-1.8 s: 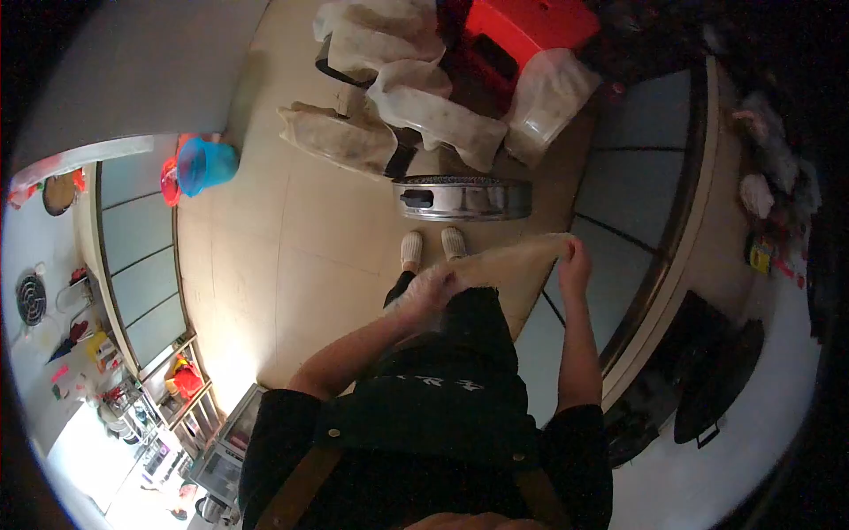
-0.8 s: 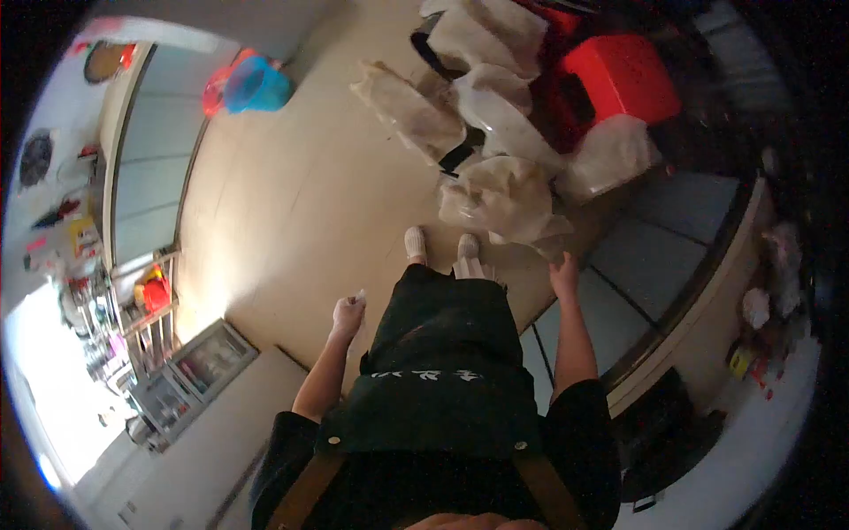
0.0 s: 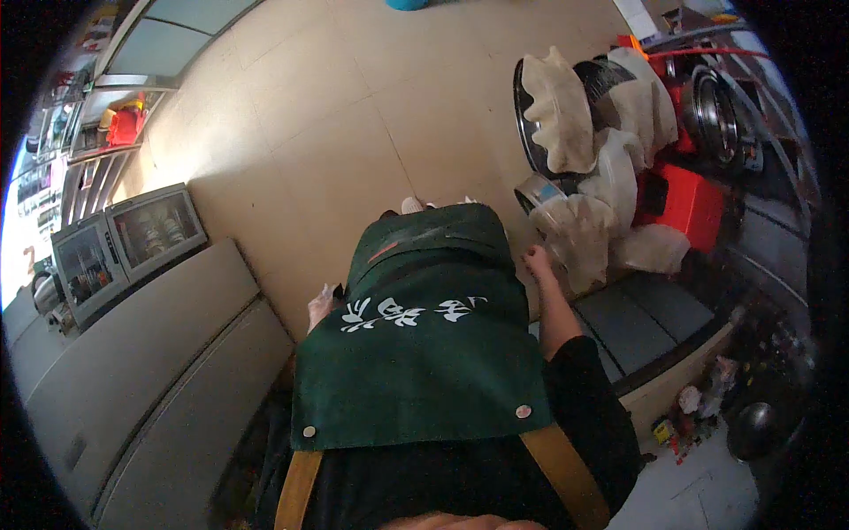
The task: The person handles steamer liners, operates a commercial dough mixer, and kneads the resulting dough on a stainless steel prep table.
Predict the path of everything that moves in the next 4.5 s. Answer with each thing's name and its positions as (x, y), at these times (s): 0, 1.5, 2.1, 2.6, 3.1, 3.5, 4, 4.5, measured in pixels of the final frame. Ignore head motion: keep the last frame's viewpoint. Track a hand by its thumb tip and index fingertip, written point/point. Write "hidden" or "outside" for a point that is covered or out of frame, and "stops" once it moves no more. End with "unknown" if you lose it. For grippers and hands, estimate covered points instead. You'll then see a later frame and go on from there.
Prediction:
clear disposable plastic glove: (322, 305) (211, 190) (152, 173) (158, 158) (109, 195) (123, 193) (98, 183) (89, 194)
left hand: (333, 300)/(331, 285) (209, 175)/(211, 179) (147, 165)/(155, 166) (153, 156)/(161, 155) (106, 193)/(109, 192) (121, 189)/(125, 190) (101, 182)/(102, 178) (90, 191)/(92, 190)
right hand: (522, 253)/(527, 248) (240, 45)/(244, 43) (190, 42)/(192, 41) (134, 79)/(136, 77) (108, 117)/(110, 115) (98, 150)/(100, 147) (91, 179)/(93, 179) (96, 161)/(98, 163)

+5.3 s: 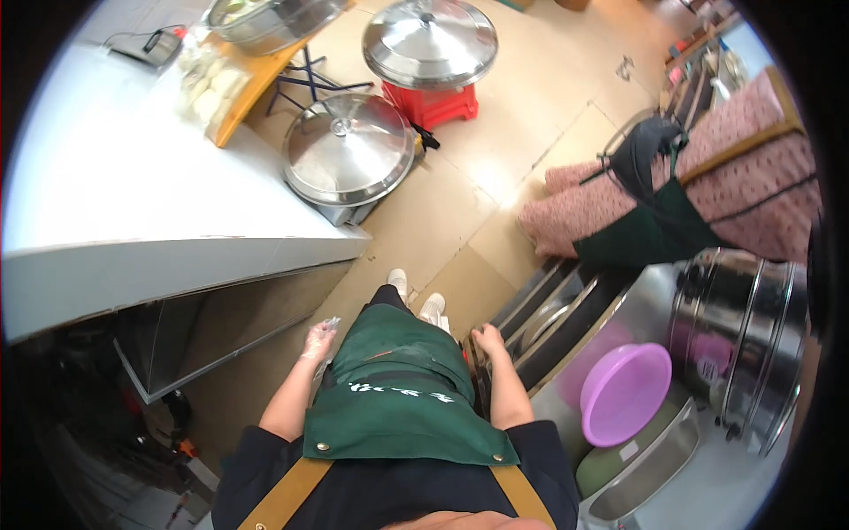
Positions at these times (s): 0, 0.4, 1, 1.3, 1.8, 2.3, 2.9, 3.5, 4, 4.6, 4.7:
clear disposable plastic glove: (321, 339) (339, 274) (357, 113) (389, 70) (405, 71) (415, 66) (432, 71) (442, 70) (448, 71) (445, 62) (443, 61)
left hand: (336, 334)/(335, 330) (355, 264)/(356, 261) (373, 100)/(374, 99) (409, 52)/(403, 44) (423, 63)/(413, 39) (440, 71)/(436, 37) (452, 75)/(452, 43) (465, 78)/(471, 54) (466, 74)/(471, 51) (457, 74)/(465, 51) (456, 74)/(464, 50)
right hand: (473, 331)/(483, 328) (486, 306)/(495, 304) (486, 131)/(491, 134) (416, 59)/(417, 66) (431, 46)/(433, 51) (432, 41)/(433, 54) (451, 38)/(454, 49) (447, 46)/(450, 53) (457, 39)/(463, 47) (451, 35)/(456, 41) (455, 33)/(458, 40)

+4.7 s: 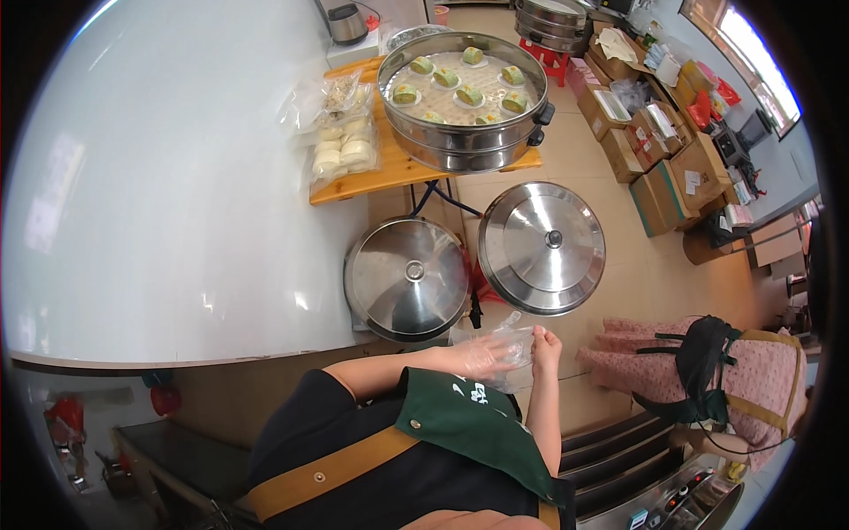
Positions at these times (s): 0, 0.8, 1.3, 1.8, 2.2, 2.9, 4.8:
clear disposable plastic glove: (497, 352) (513, 354) (531, 365) (545, 368) (600, 347) (656, 363) (765, 337)
left hand: (490, 380)/(514, 367) (484, 379)/(509, 367) (483, 350)/(495, 343) (423, 319)/(422, 314) (425, 314)/(421, 312) (574, 288)/(566, 288) (768, 330)/(767, 331)
right hand: (536, 325)/(532, 332) (546, 349)/(538, 352) (563, 385)/(555, 383) (573, 382)/(567, 381) (628, 355)/(622, 354) (670, 363)/(668, 365) (763, 339)/(763, 340)

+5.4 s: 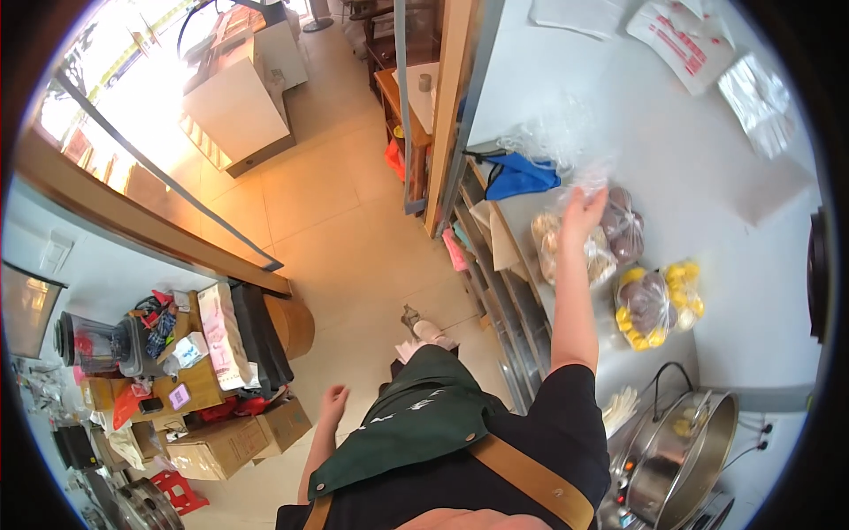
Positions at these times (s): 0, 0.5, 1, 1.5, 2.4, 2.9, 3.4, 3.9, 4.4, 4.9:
left hand: (347, 392)/(345, 390) (362, 435)/(365, 441) (413, 487)/(420, 485) outside outside outside outside outside outside outside
right hand: (575, 189)/(600, 185) (548, 146)/(551, 129) (368, 275)/(369, 259) (308, 497)/(297, 487) outside outside/(203, 529) outside outside (123, 515)/(125, 516) (112, 515)/(113, 514)

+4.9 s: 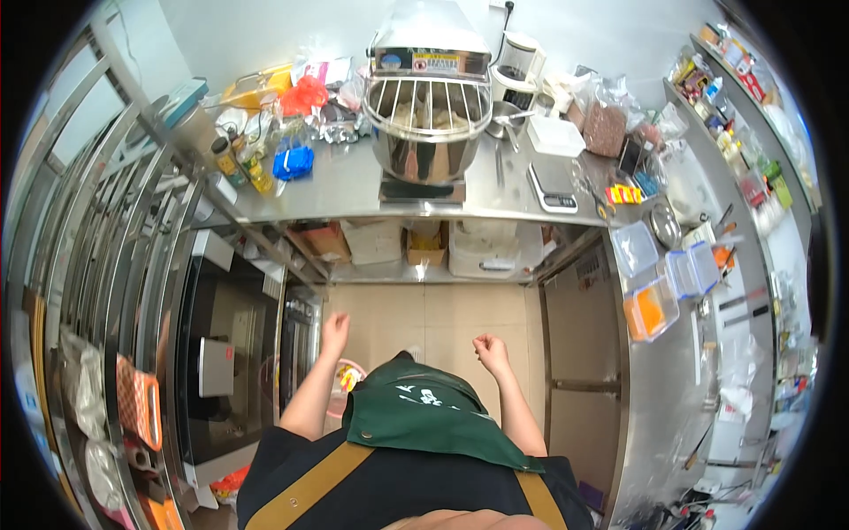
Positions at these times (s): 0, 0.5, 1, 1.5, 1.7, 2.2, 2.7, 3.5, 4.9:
wire mixer bowl guard: (427, 106) (426, 127) (418, 119) outside outside hidden hidden hidden hidden
lump of pale dough: (427, 119) (427, 119) (427, 119) (427, 119) (427, 119) (427, 119) (427, 119) (417, 163) (416, 165)
left hand: (349, 320)/(348, 316) (416, 139)/(415, 122) (419, 98)/(409, 90) (374, 96)/(367, 89) (361, 161)/(355, 159) (359, 175)/(353, 174) (539, 89)/(548, 44) (416, 135)/(407, 132) (401, 125)/(400, 124)
right hand: (478, 339)/(479, 342) (516, 136)/(513, 130) (494, 85)/(493, 80) outside outside (477, 18)/(468, 29) (523, 52)/(526, 46) (475, 109)/(475, 102) (478, 112)/(477, 101)

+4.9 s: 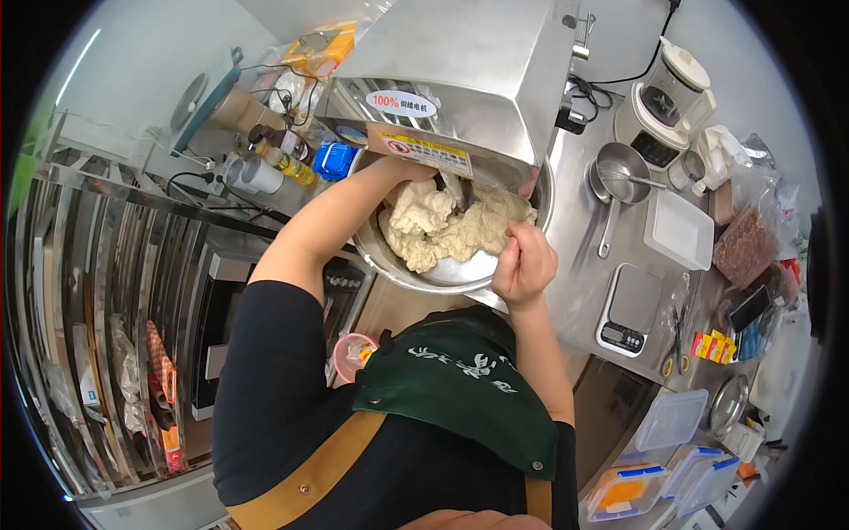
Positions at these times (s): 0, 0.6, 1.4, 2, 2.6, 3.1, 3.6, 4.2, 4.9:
lump of pale dough: (451, 228) (462, 239) (486, 225) (463, 245) (464, 254) (468, 234) (453, 244) stops
left hand: (444, 167)/(450, 159) (438, 241)/(439, 224) (470, 267)/(458, 234) (526, 217)/(527, 211) (501, 244)/(511, 229) (459, 263)/(480, 253) (457, 149)/(461, 139) (469, 168)/(467, 157) (485, 165)/(482, 154)
right hand: (513, 239)/(515, 223) (512, 238)/(512, 224) (512, 241)/(515, 228) (511, 243)/(515, 230) (517, 240)/(520, 226) (494, 227)/(495, 215) (490, 214)/(492, 197) (494, 203)/(501, 196) (498, 202)/(504, 195)

